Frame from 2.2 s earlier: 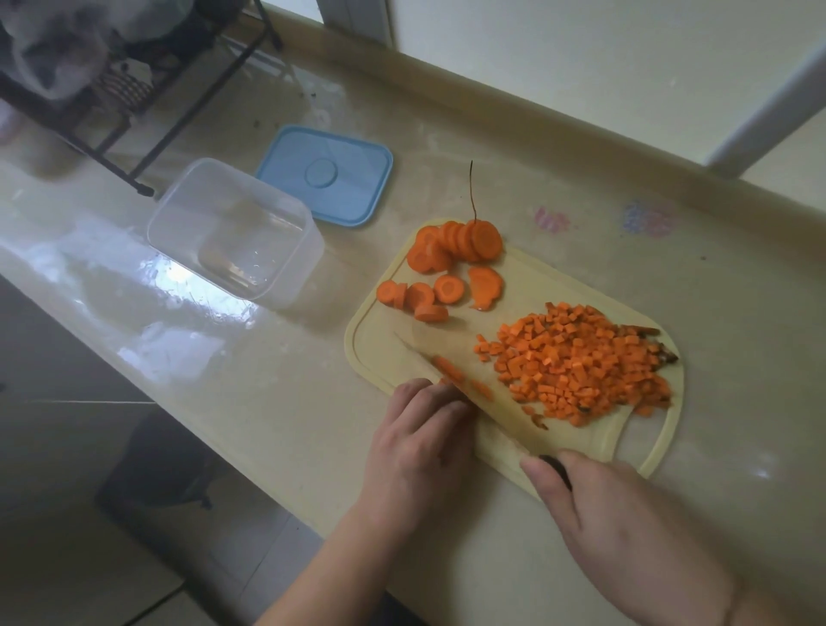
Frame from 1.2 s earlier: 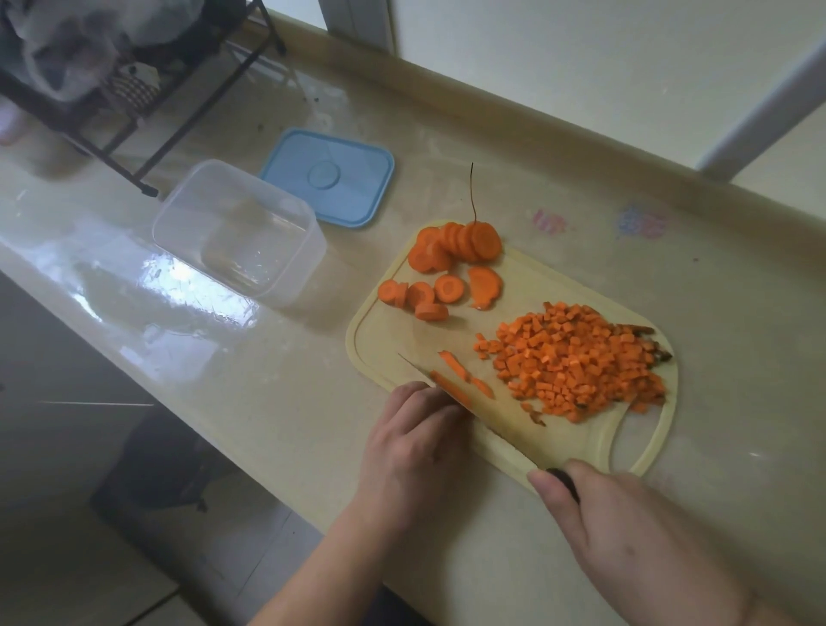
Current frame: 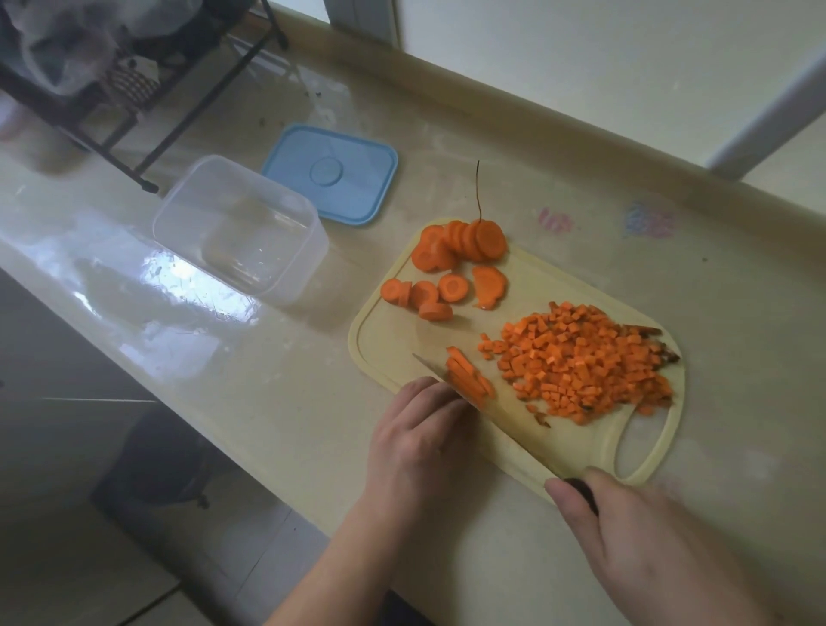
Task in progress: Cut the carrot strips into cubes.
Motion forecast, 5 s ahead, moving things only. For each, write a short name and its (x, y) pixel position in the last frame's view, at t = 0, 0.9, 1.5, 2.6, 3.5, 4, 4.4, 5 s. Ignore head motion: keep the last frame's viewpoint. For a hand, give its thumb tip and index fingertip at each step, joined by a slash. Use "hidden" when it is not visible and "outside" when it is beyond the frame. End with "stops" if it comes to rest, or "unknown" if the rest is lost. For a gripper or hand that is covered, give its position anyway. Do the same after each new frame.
cleaver with black handle: (506, 436) (509, 438) (502, 435) (496, 476) (524, 507) (529, 505) (562, 516) (605, 542)
bunch of carrot strips: (466, 381) (473, 377) (470, 378) (478, 377) (471, 390) (470, 389) (470, 393) (471, 400)
left hand: (460, 407)/(465, 393) (454, 411)/(458, 400) (454, 411)/(462, 402) (453, 385)/(467, 377) (455, 359)/(476, 369) (462, 358)/(471, 365) (501, 385)/(482, 384) (490, 378)/(479, 375)
right hand: (604, 502)/(578, 501) (596, 505)/(581, 518) (582, 498)/(583, 517) (535, 533)/(584, 543) (564, 574)/(625, 602) (579, 581)/(621, 596) (617, 592)/(657, 625) outside

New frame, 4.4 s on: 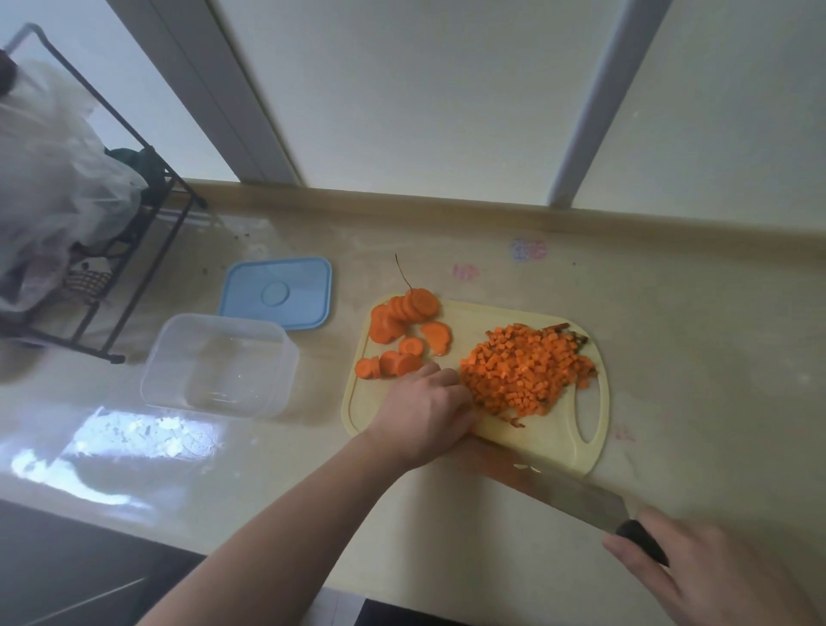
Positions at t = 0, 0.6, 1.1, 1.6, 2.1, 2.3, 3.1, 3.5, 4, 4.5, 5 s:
cleaver with black handle: (558, 489) (596, 496) (604, 495) (508, 450) (493, 449) (499, 446) (495, 449) (497, 448) (496, 440) (507, 456) (504, 455)
left hand: (475, 409)/(461, 414) (465, 407)/(456, 408) (462, 440)/(453, 403) (461, 450)/(453, 416) (462, 443)/(450, 406) (465, 439)/(450, 404) (437, 435)/(436, 429) (451, 437)/(447, 426) (457, 432)/(451, 426) (464, 431)/(459, 425) (461, 430)/(459, 426)
right hand: (611, 524)/(652, 539) (653, 542)/(701, 570) (677, 553)/(677, 564) (565, 492)/(558, 518) (539, 491)/(539, 521) (548, 484)/(565, 521) (547, 487)/(548, 515) (552, 487)/(555, 518) (541, 475)/(546, 508) (562, 498)/(563, 522) (566, 504)/(572, 535)

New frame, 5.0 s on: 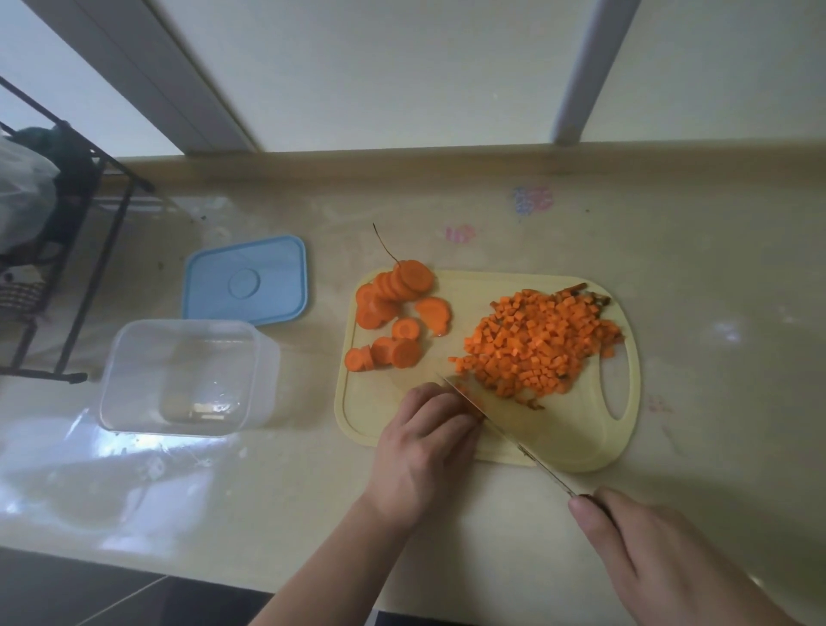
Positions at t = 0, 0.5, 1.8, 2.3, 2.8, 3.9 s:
cleaver with black handle: (527, 452) (521, 424) (524, 422) (512, 461) (482, 429) (522, 438)
right hand: (611, 518)/(611, 534) (587, 468)/(592, 507) (590, 474)/(590, 508) (588, 532)/(598, 546) (539, 486)/(541, 509) (596, 493)/(593, 515)

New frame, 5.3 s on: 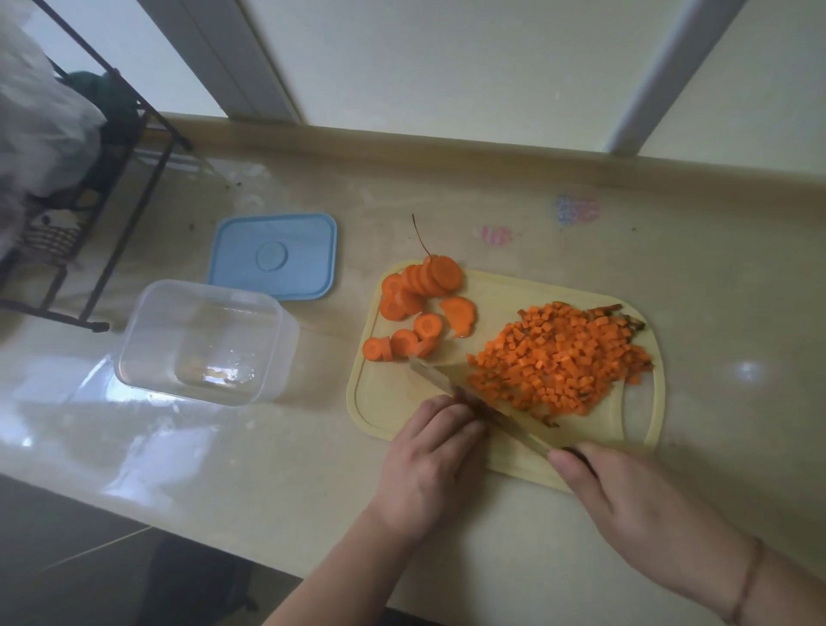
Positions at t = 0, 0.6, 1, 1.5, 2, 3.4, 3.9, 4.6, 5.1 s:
cleaver with black handle: (503, 422) (526, 445) (522, 455) (520, 458) (543, 432) (600, 437) (600, 433) (573, 437) (587, 440)
half-moon carrot slice: (460, 314) (460, 314) (460, 314) (460, 314) (460, 314) (460, 314) (460, 314) (469, 312) (475, 304)
left hand: (476, 434)/(477, 418) (467, 447)/(469, 435) (471, 438)/(474, 423) (469, 434)/(477, 423) (466, 437)/(473, 429) (524, 390)/(533, 385) (532, 380)/(535, 384) (470, 324)/(475, 302) (470, 304)/(483, 284)
right hand: (568, 453)/(588, 491) (603, 491)/(610, 518) (597, 502)/(603, 527) (584, 509)/(597, 529) (604, 477)/(625, 506) (688, 551)/(643, 448) (644, 498)/(651, 449) (686, 546)/(638, 444) (710, 548)/(649, 437)

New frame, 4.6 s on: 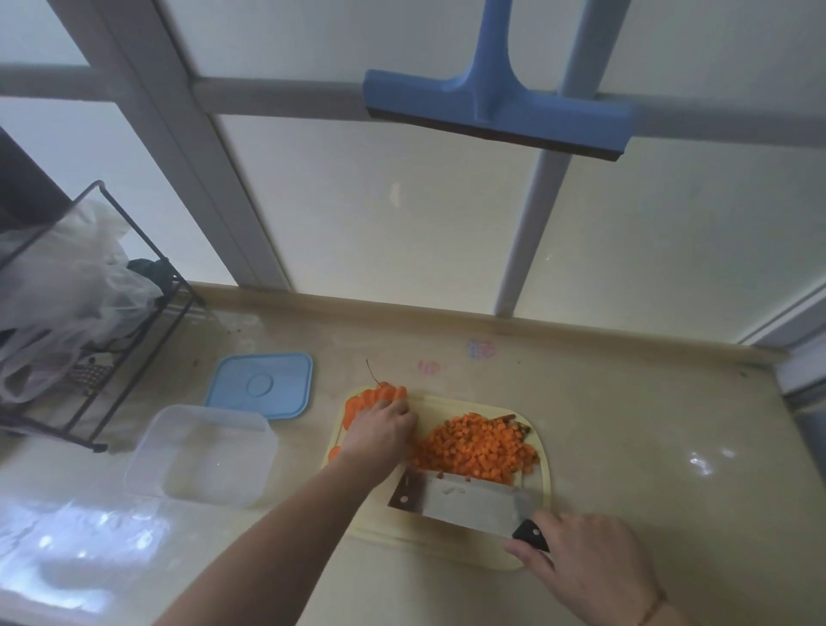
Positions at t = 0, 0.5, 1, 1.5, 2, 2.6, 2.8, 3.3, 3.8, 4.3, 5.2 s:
cleaver with black handle: (474, 505) (485, 508) (469, 525) (472, 524) (468, 519) (459, 516) (459, 527) (443, 514) (459, 534) (450, 515) (445, 534)
half-moon carrot slice: (409, 423) (412, 417) (401, 507) (414, 520) (412, 513) (416, 508) (410, 506) (411, 503) (407, 502) (412, 517) (410, 502)
left hand: (409, 432)/(413, 416) (408, 417)/(417, 402) (403, 525)/(388, 489) (409, 526)/(389, 495) (420, 525)/(397, 500) (420, 523)/(417, 512) (416, 523)/(422, 513) (420, 520)/(424, 513) (410, 531)/(418, 519) (417, 527)/(416, 520) (400, 533)/(407, 521)
right hand: (528, 557)/(524, 513) (543, 558)/(533, 509) (506, 550)/(543, 587) (510, 540)/(548, 579) (506, 536)/(542, 571) (497, 534)/(531, 567) (502, 543)/(535, 570) (484, 525)/(506, 554) (512, 548)/(523, 572) (492, 529)/(519, 562) (493, 550)/(506, 570)

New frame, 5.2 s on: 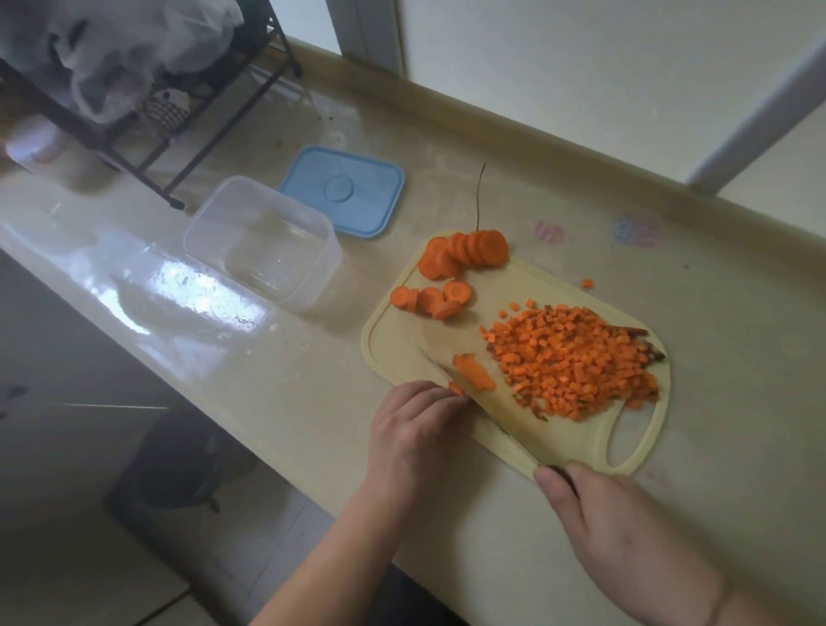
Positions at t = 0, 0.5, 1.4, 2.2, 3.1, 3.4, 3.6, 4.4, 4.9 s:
cleaver with black handle: (501, 430) (526, 439) (558, 467) (585, 429) (649, 481) (609, 479) (548, 453) (545, 455) (516, 450)
half-moon carrot slice: (469, 378) (476, 374) (486, 382) (486, 382) (481, 387) (484, 385) (486, 383) (487, 380) (475, 374)
left hand: (445, 403)/(458, 395) (456, 393)/(461, 389) (429, 336)/(444, 333) (537, 344)/(547, 339) (470, 389)/(485, 382) (472, 391)/(485, 382) (482, 393)/(487, 386) (479, 385)/(479, 380) (469, 387)/(464, 376)
right hand: (567, 482)/(559, 498) (596, 493)/(590, 516) (626, 536)/(616, 516) (626, 471)/(656, 514) (731, 602)/(688, 581) (633, 524)/(641, 569) (574, 522)/(601, 588) (605, 538)/(577, 558) (550, 510)/(536, 533)

